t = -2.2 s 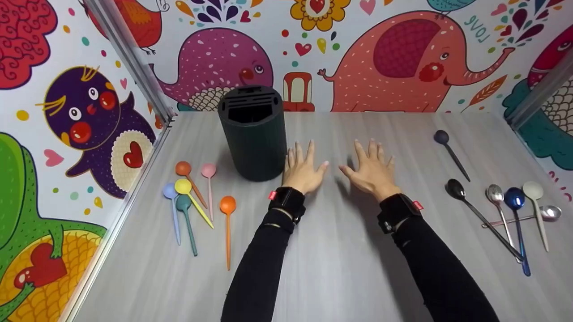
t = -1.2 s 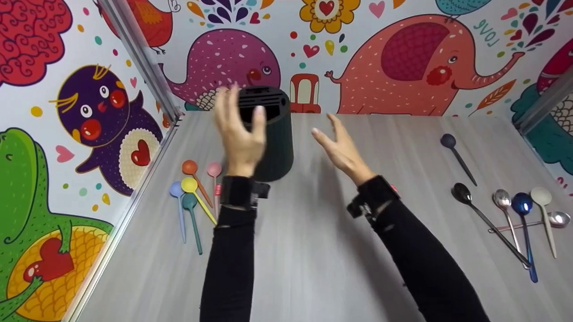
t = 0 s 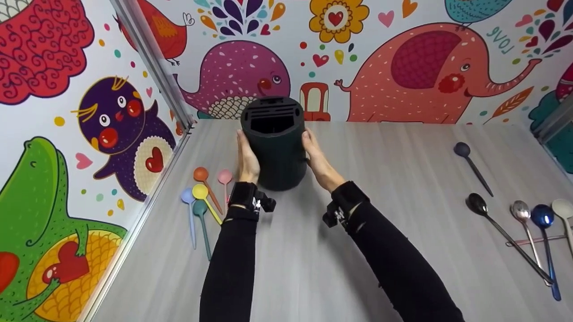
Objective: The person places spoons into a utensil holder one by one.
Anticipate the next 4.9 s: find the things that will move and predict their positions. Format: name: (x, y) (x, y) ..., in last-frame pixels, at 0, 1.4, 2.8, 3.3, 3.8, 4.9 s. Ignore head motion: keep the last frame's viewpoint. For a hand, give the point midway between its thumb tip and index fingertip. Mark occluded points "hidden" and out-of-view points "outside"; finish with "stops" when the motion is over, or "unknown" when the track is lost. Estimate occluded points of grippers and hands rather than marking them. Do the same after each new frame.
dark green utensil holder: (276, 144) (351, 165) (351, 169) stops
left hand: (239, 134) (318, 145) (322, 140) (325, 134) stops
right hand: (304, 134) (385, 147) (384, 134) (381, 136) (381, 136) (453, 182)

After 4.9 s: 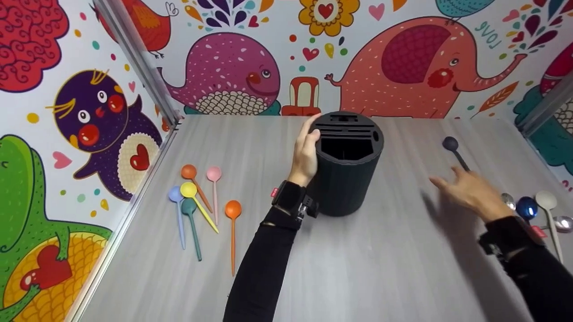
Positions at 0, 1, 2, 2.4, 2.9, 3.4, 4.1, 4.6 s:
long black metal spoon: hidden (465, 195) (446, 168) (433, 162) (437, 145) (431, 105) (394, 98) (378, 108)
right hand: (442, 176) (467, 209) (438, 175) (421, 170) (426, 137) (424, 99) (385, 101) (365, 118)

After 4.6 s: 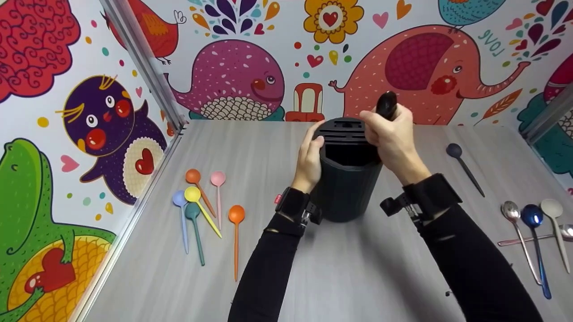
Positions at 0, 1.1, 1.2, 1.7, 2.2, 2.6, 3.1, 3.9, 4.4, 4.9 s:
long black metal spoon: (383, 115) (380, 121) (380, 122) (386, 125) (379, 134) stops
right hand: (370, 124) (359, 120) (359, 121) (370, 124) (393, 117) (414, 131) (463, 160) (509, 202) (508, 216) (495, 208)

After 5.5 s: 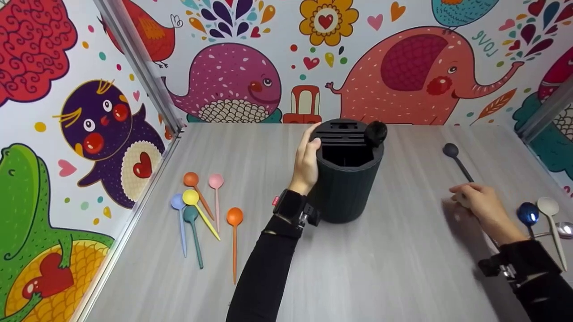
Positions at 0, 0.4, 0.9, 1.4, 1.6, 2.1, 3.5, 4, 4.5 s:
silver spoon: (483, 229) (466, 224) (440, 204) (424, 193) (419, 189) (408, 164) (382, 130) (373, 135) (364, 116)
right hand: (452, 194) (432, 188) (426, 173) (417, 169) (414, 164) (407, 136) (382, 99) (368, 110) (346, 120)

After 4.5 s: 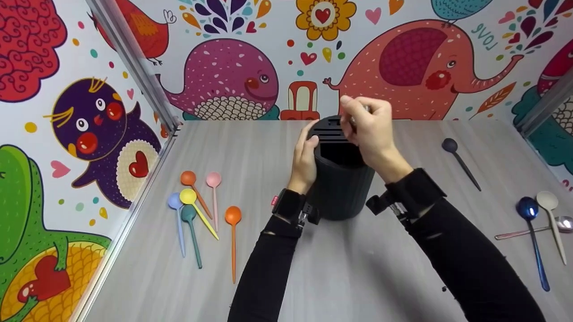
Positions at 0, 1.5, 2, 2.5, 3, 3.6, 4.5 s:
silver spoon: (364, 113) hidden hidden hidden hidden (343, 157) (343, 157)
right hand: (345, 116) (329, 119) (330, 125) (327, 125) (328, 123) (381, 107) (447, 150)

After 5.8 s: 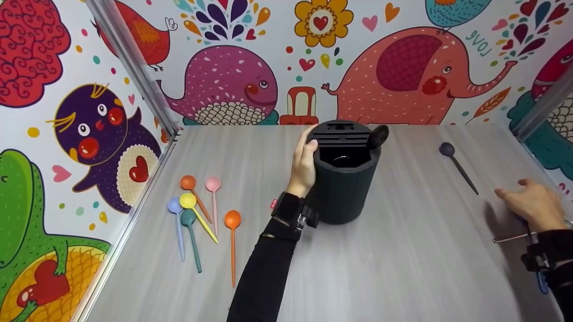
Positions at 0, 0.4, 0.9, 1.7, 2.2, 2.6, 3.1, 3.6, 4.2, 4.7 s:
cream spoon: (549, 220) (549, 220) (549, 220) hidden hidden (521, 198) (501, 191) (481, 207) (465, 198) (451, 182)
shiny blue metal spoon: (533, 241) (533, 241) (533, 241) (508, 244) (503, 236) (500, 232) stops
silver spoon with pinkish handle: (524, 235) (524, 235) (524, 235) (516, 238) (536, 231) stops
right hand: (510, 192) (514, 196) (517, 208) (521, 212) (519, 205) (514, 205) (494, 196) (469, 178) (442, 169) (430, 156)

